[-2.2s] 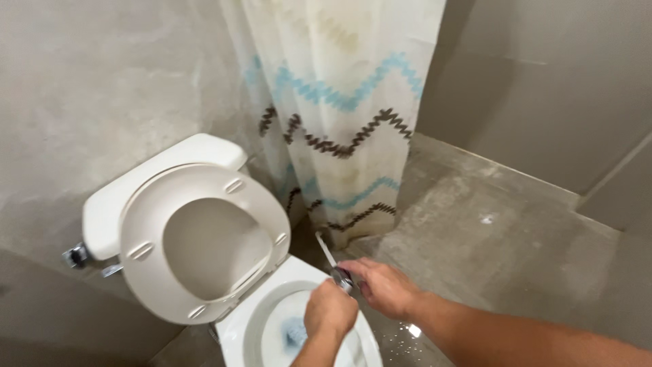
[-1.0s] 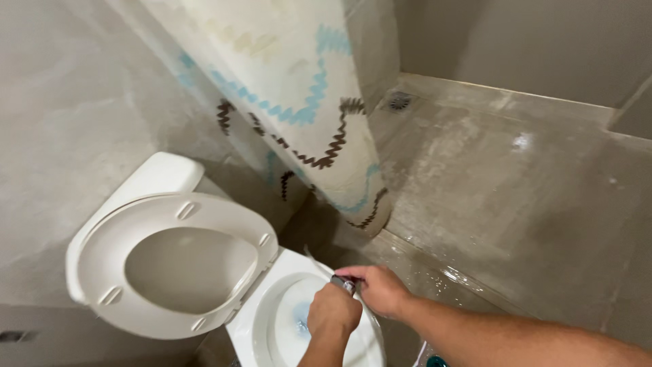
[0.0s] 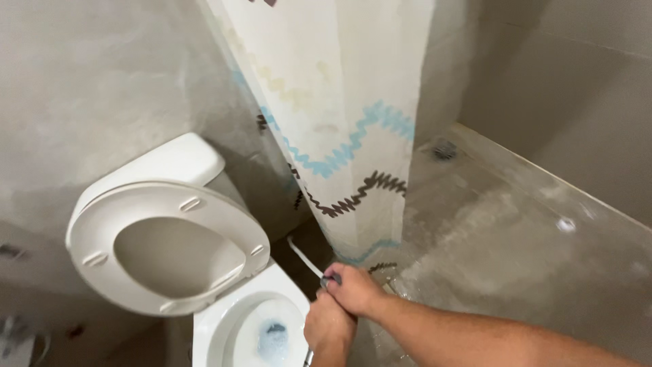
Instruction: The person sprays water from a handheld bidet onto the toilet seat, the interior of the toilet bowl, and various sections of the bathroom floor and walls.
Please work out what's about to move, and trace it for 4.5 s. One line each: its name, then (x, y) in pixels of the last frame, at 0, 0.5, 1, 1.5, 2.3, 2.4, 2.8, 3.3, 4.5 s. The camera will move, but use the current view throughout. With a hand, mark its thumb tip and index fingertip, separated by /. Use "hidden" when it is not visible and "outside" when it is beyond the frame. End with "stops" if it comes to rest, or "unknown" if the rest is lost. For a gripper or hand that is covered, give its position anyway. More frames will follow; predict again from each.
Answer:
chrome handheld bidet sprayer with hose: (328, 287) (352, 348) (390, 361) (395, 364) outside outside outside outside (369, 334)
left hand: (345, 302)/(333, 303) (371, 338)/(358, 336) (399, 352)/(382, 347) (401, 365)/(385, 363) outside outside outside outside (376, 321)/(364, 322)
right hand: (331, 284)/(330, 278) (350, 314)/(345, 312) (379, 325)/(369, 323) (425, 341)/(390, 341) outside outside outside outside/(375, 365) (420, 329)/(377, 300)

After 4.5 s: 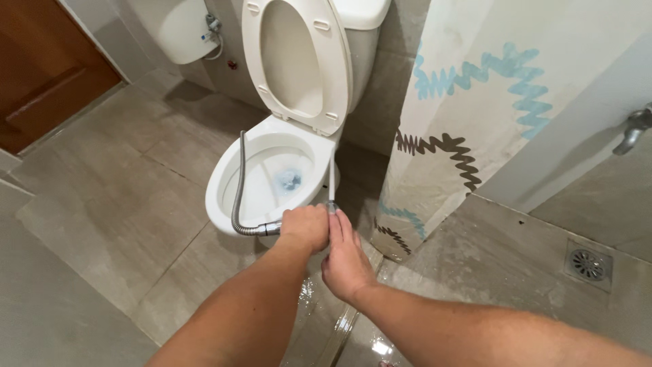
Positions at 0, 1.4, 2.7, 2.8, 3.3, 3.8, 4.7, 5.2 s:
chrome handheld bidet sprayer with hose: (306, 223) (258, 238) (241, 212) (227, 222) (167, 208) (198, 140) (247, 101) (227, 142)
left hand: (321, 228)/(317, 220) (266, 242)/(271, 235) (248, 226)/(252, 220) (235, 235)/(239, 230) (177, 216)/(184, 213) (206, 146)/(216, 145) (244, 108)/(254, 112) (215, 138)/(225, 144)
right hand: (330, 260)/(332, 213) (283, 254)/(274, 230) (267, 217)/(260, 199) (253, 230)/(247, 211) (193, 211)/(185, 196) (221, 137)/(211, 128) (247, 99)/(245, 86) (305, 203)/(308, 200)

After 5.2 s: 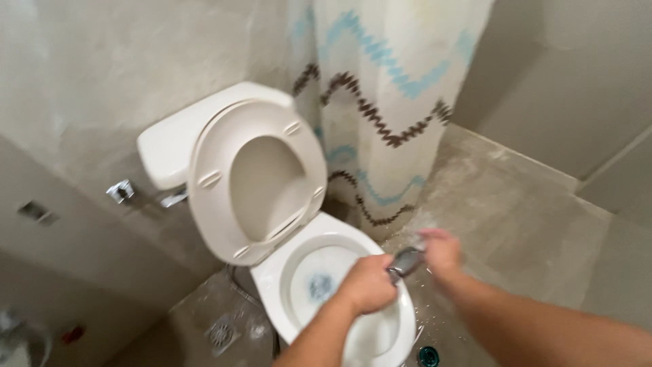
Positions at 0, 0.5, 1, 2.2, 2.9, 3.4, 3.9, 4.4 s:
chrome handheld bidet sprayer with hose: (401, 265) (520, 255) (489, 305) outside (591, 346) (529, 326) (489, 342) (533, 346)
left hand: (390, 282)/(394, 274) (504, 278)/(504, 254) (469, 324)/(487, 296) outside outside (568, 247)/(542, 286) (555, 202)/(548, 201) (508, 240)/(511, 228)
right hand: (428, 237)/(421, 236) (539, 195)/(493, 230) (506, 251)/(497, 281) (628, 302)/(615, 295) outside/(551, 339) (580, 365)/(504, 310) outside/(458, 357) outside/(503, 349)

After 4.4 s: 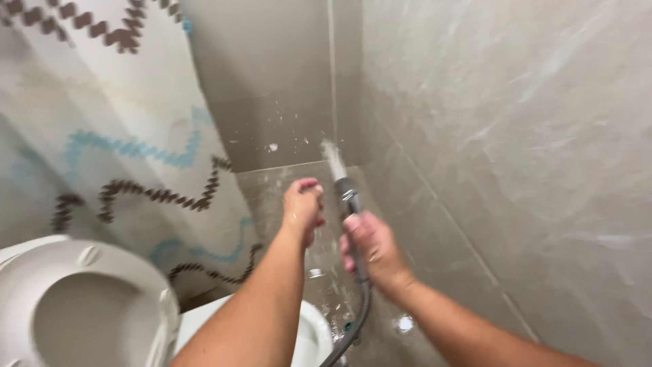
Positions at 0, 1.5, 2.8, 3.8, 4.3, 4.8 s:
chrome handheld bidet sprayer with hose: (350, 212) (355, 318) outside hidden hidden hidden
left hand: (320, 190)/(318, 184) (348, 324)/(374, 333) outside unknown
right hand: (353, 219)/(347, 229) (371, 332)/(347, 334) outside unknown

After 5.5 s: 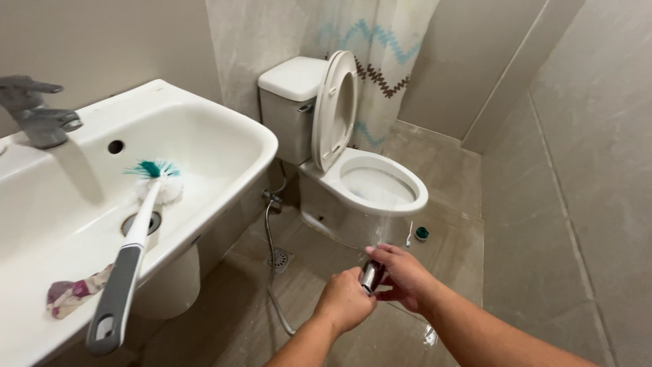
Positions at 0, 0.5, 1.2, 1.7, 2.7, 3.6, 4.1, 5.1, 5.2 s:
chrome handheld bidet sprayer with hose: (371, 276) (400, 280) (405, 285) (403, 287) (406, 306) (465, 269) (436, 273) (337, 274) (335, 275)
left hand: (371, 296)/(368, 285) (392, 301)/(391, 292) (397, 304)/(397, 295) (395, 308)/(394, 299) (397, 321)/(393, 315) (458, 285)/(451, 275) (425, 290)/(422, 283) (329, 287)/(327, 285) (329, 290)/(327, 286)
right hand: (369, 249)/(371, 254) (410, 247)/(405, 246) (412, 253)/(404, 251) (409, 257)/(401, 259) (442, 280)/(440, 284) (515, 294)/(507, 298) (487, 270)/(480, 274) (419, 260)/(415, 264) (416, 257)/(411, 261)

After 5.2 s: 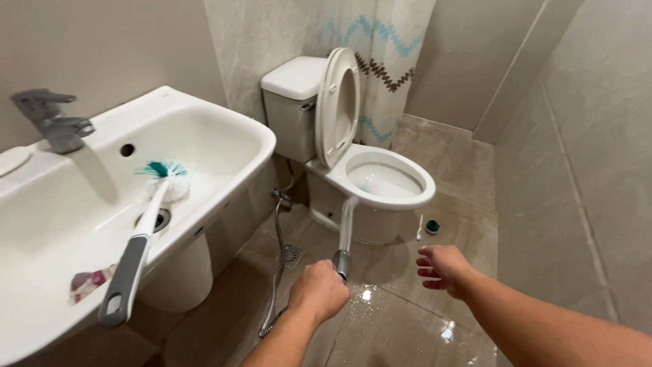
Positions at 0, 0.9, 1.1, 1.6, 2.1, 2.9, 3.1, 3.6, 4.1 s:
chrome handheld bidet sprayer with hose: (340, 266) (287, 275) (264, 300) (261, 338) (264, 336) (291, 351) outside outside outside
left hand: (335, 280)/(333, 277) (290, 286)/(287, 282) (274, 303)/(265, 299) (269, 342)/(264, 339) (272, 340)/(261, 335) (285, 361)/(281, 347) outside/(298, 363) outside outside
right hand: (422, 248)/(418, 253) (303, 270)/(280, 258) (286, 305)/(251, 291) (280, 342)/(250, 327) (281, 339)/(254, 321) (300, 350)/(289, 337) outside/(309, 353) outside outside

